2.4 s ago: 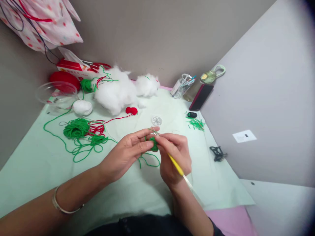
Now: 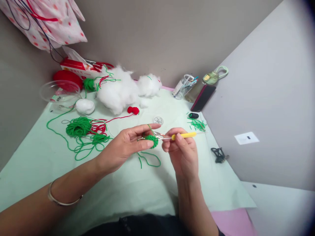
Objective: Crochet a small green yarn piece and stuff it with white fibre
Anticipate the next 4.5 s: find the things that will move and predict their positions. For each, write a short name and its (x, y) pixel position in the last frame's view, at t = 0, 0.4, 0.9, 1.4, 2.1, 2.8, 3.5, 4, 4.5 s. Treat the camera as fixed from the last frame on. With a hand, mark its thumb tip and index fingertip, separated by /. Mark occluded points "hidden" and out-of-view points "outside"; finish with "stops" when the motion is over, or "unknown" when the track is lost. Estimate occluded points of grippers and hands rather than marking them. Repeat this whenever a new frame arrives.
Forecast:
yellow-handled crochet hook: (186, 136) (186, 156) (191, 135) (189, 135) (189, 143) (193, 152) (188, 141) (191, 136) (189, 146)
small green crochet piece: (152, 141) (157, 143) (154, 142) (154, 145) (150, 146) (155, 143) (153, 145) (150, 147) (153, 146)
left hand: (157, 142)/(161, 126) (157, 139)/(163, 130) (157, 142)/(163, 130) (158, 151)/(163, 130) (154, 150)/(160, 138) (160, 144)/(162, 127) (158, 150)/(163, 127) (152, 144)/(165, 132) (159, 156)/(163, 128)
right hand: (176, 133)/(168, 135) (165, 143)/(160, 137) (178, 134)/(171, 135) (177, 134)/(169, 137) (169, 143)/(161, 143) (172, 144)/(168, 141) (173, 140)/(166, 140) (180, 134)/(173, 138) (168, 143)/(160, 141)

